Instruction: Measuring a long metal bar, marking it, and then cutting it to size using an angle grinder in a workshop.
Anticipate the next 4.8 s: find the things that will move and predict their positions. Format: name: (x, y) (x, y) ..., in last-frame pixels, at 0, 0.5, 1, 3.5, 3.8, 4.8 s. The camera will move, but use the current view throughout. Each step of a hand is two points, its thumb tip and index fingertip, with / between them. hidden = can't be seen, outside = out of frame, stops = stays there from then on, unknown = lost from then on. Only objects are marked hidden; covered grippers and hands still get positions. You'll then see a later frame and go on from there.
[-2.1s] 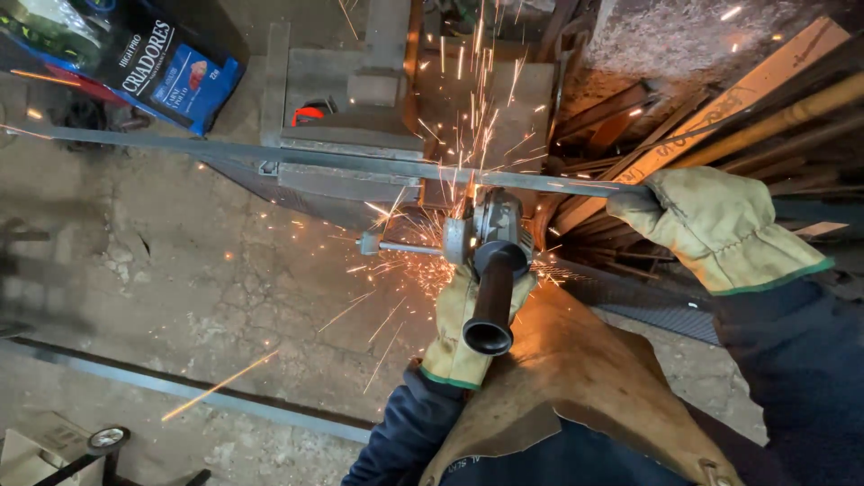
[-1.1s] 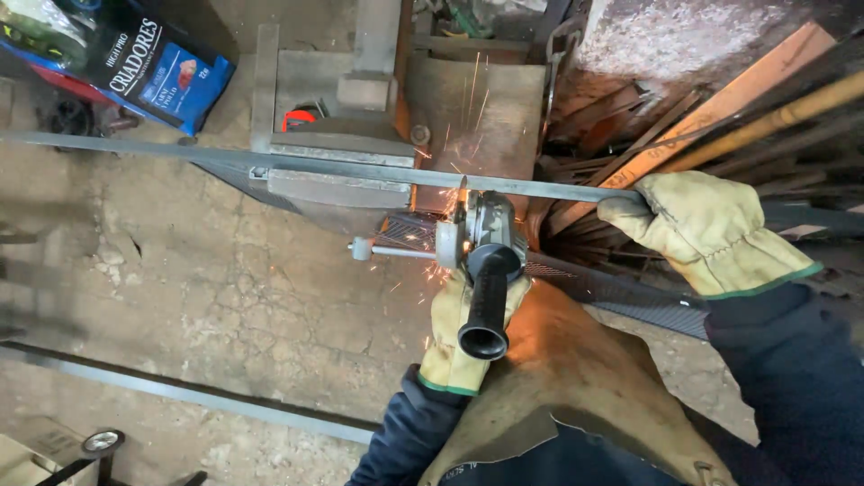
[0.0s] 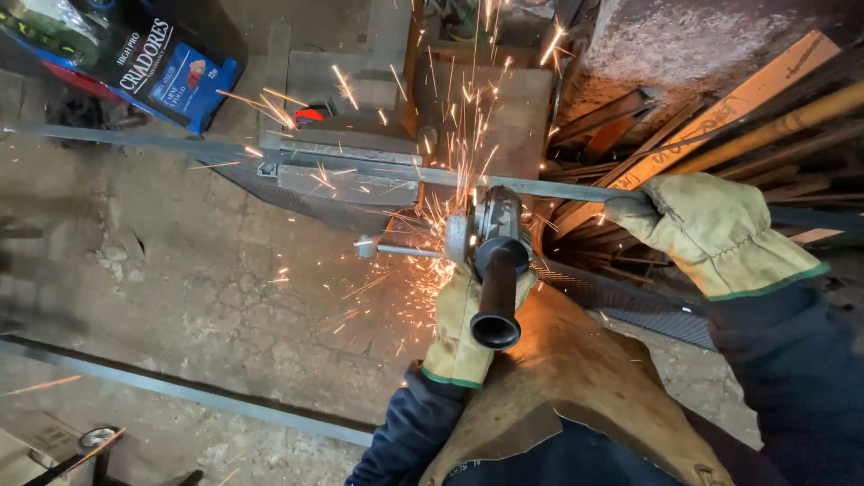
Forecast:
angle grinder: (494, 247) (492, 239) (471, 271) (421, 342) (429, 349) hidden
long dark flat metal bar: (675, 205) (671, 204) (672, 236) hidden (648, 323) hidden
left hand: (461, 255)/(490, 240) (457, 253)/(494, 239) (438, 284)/(468, 275) (413, 389)/(408, 357) (423, 393)/(422, 362) unknown

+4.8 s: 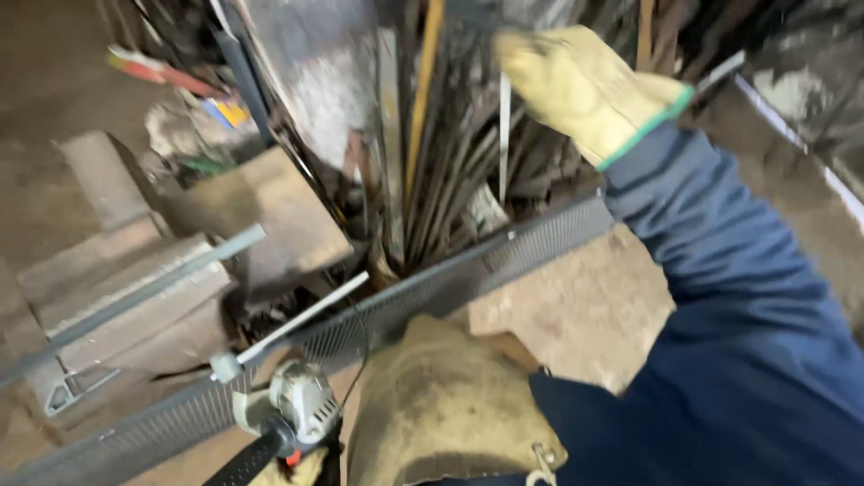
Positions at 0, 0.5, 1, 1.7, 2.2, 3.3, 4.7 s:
angle grinder: hidden hidden hidden (464, 211) (444, 236) (406, 278) (379, 162)
long dark flat metal bar: (520, 34) (697, 33) (639, 6) (623, 204) stops
right hand: (521, 65)/(500, 69) outside outside (483, 282)/(453, 223) (452, 273)/(435, 260) (438, 307)/(419, 302) (374, 187)/(364, 168)

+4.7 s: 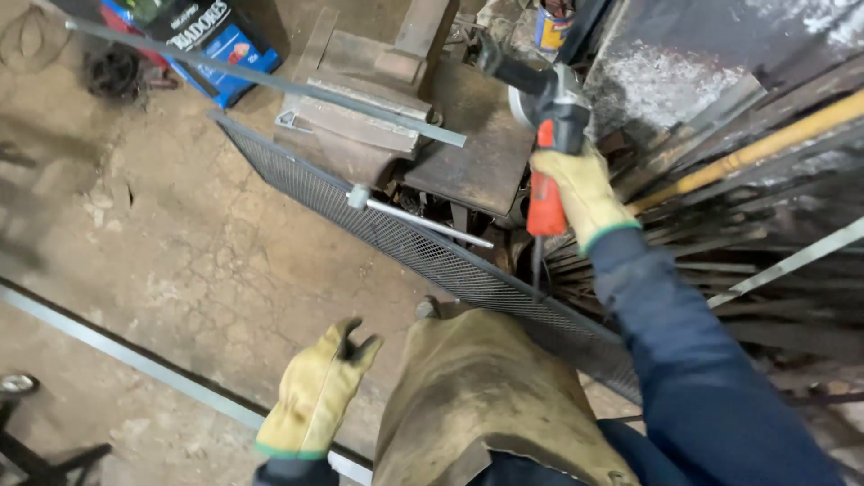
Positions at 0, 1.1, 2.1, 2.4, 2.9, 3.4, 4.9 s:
angle grinder: (553, 146) (483, 118) (483, 118) (483, 118) (483, 118) hidden hidden
long dark flat metal bar: (729, 410) (729, 410) (729, 410) (729, 410) (540, 260) (402, 151) outside
left hand: (353, 333)/(361, 316) (274, 388)/(269, 355) (371, 352)/(378, 333) (390, 384)/(389, 364) (381, 394)/(365, 381) (241, 355)/(236, 361) unknown
right hand: (533, 162)/(544, 142) (503, 298)/(540, 298) (697, 372)/(740, 405) (725, 367)/(725, 401) unknown

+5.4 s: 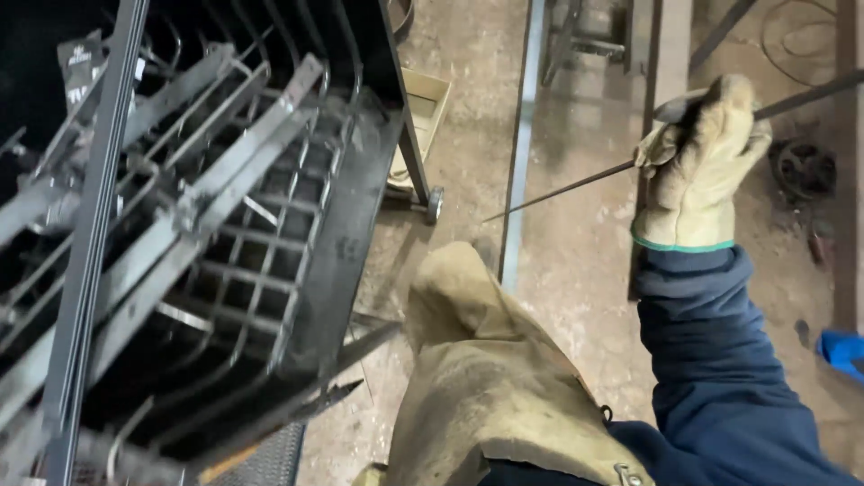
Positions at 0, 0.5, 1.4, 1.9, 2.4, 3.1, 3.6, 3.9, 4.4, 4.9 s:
long dark flat metal bar: (689, 143) (690, 163) outside outside (551, 63) (651, 15) outside outside outside outside
right hand: (768, 120)/(750, 94) (753, 164)/(733, 130) outside/(513, 32) outside (600, 47)/(538, 84) (663, 5)/(632, 32) outside (593, 38)/(602, 50) (492, 192)/(487, 195) (497, 230)/(487, 244)

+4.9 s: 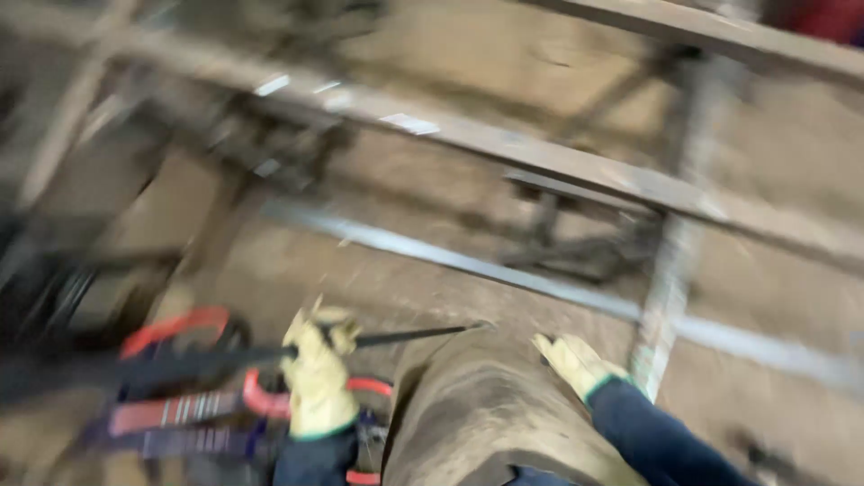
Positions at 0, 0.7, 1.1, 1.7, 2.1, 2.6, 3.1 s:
long dark flat metal bar: (311, 350) outside outside outside (323, 476) (300, 430) outside
left hand: (299, 316)/(342, 323) outside outside outside (293, 458)/(328, 425) (279, 404)/(316, 383) outside
right hand: (538, 340)/(546, 347) (531, 292)/(548, 291) (528, 279)/(540, 272) (557, 246)/(574, 244) (622, 278)/(644, 286) (656, 289)/(669, 301) (715, 270)/(708, 279)

